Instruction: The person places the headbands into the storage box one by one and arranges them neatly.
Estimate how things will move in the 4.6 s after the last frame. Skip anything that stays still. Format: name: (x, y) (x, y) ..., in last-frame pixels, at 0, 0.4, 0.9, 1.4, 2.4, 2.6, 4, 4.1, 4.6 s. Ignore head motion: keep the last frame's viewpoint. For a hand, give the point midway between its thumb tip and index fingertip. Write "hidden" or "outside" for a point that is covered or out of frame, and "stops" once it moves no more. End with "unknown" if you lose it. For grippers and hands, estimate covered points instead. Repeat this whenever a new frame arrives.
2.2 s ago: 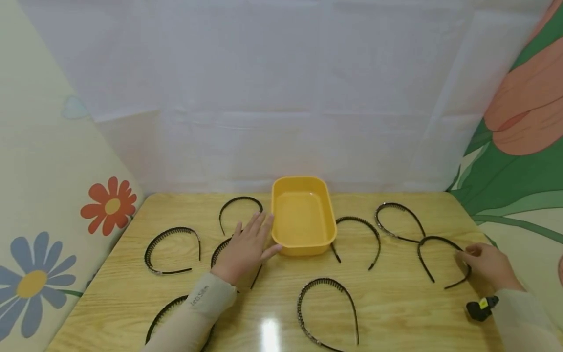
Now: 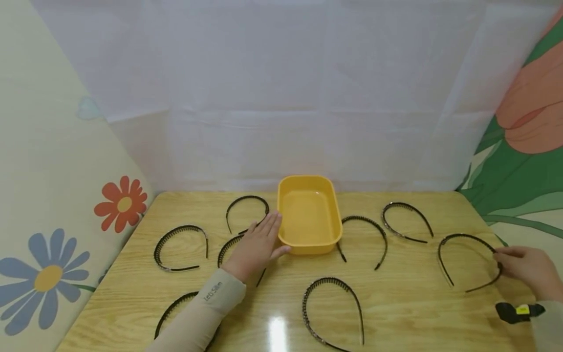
thin black headband: (470, 261) (463, 247) (438, 241) (413, 232) (383, 217) (376, 214) (330, 201) (326, 202) hidden
right hand: (475, 252) (468, 239) (441, 230) (414, 219) (386, 204) (380, 202) (332, 191) (328, 191) unknown

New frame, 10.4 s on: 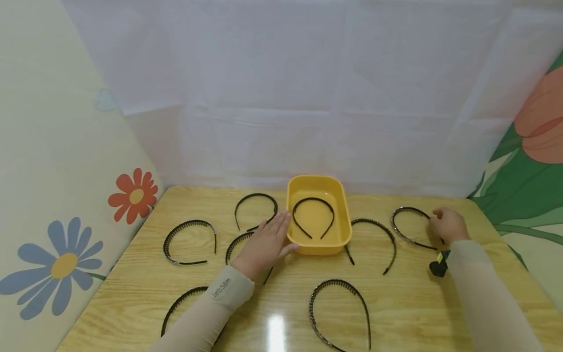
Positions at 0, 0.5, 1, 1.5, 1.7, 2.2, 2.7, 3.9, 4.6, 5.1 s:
black toothed headband: (417, 227) (417, 227) (413, 225) (407, 223) (405, 222) (406, 217) (406, 212) (382, 198) (364, 194) (354, 195)
right hand: (413, 215) (415, 221) (413, 226) (405, 224) (405, 222) (404, 219) (405, 214) (382, 201) (369, 196) (358, 197)

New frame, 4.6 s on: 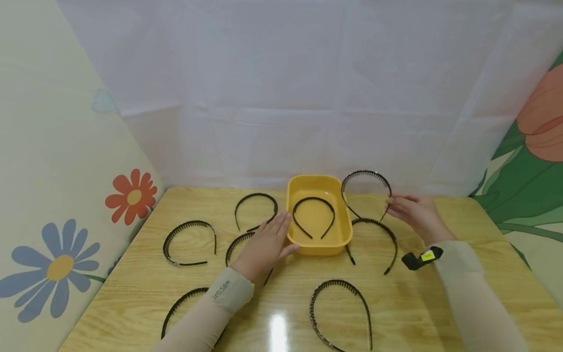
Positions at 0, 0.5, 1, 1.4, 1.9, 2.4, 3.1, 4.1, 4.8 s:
black toothed headband: (366, 194) (355, 195) (344, 192) (334, 190) (326, 192) (321, 199) (317, 206) (316, 208) (316, 213)
right hand: (370, 196) (359, 197) (349, 195) (338, 195) (329, 198) (322, 201) (315, 204) stops

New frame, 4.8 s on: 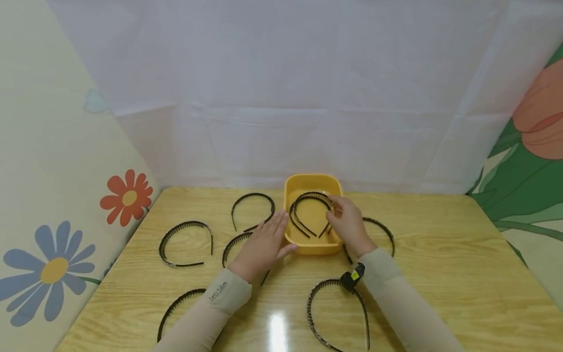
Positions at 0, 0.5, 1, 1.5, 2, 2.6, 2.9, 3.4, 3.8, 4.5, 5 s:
right hand: (309, 203) (322, 198) (346, 203) (361, 208) (369, 221) (371, 231) (369, 234) (372, 234) (372, 233) (373, 229) (376, 223)

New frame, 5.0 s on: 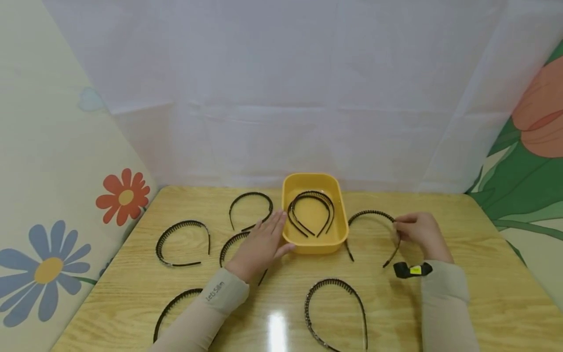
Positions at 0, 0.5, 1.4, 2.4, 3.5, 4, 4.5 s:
wide black toothed headband: (373, 237) (378, 223) (368, 205) (340, 203) (315, 208) (311, 214) (311, 218)
right hand: (375, 222) (382, 209) (376, 200) (346, 198) (319, 196) (312, 199) (310, 201)

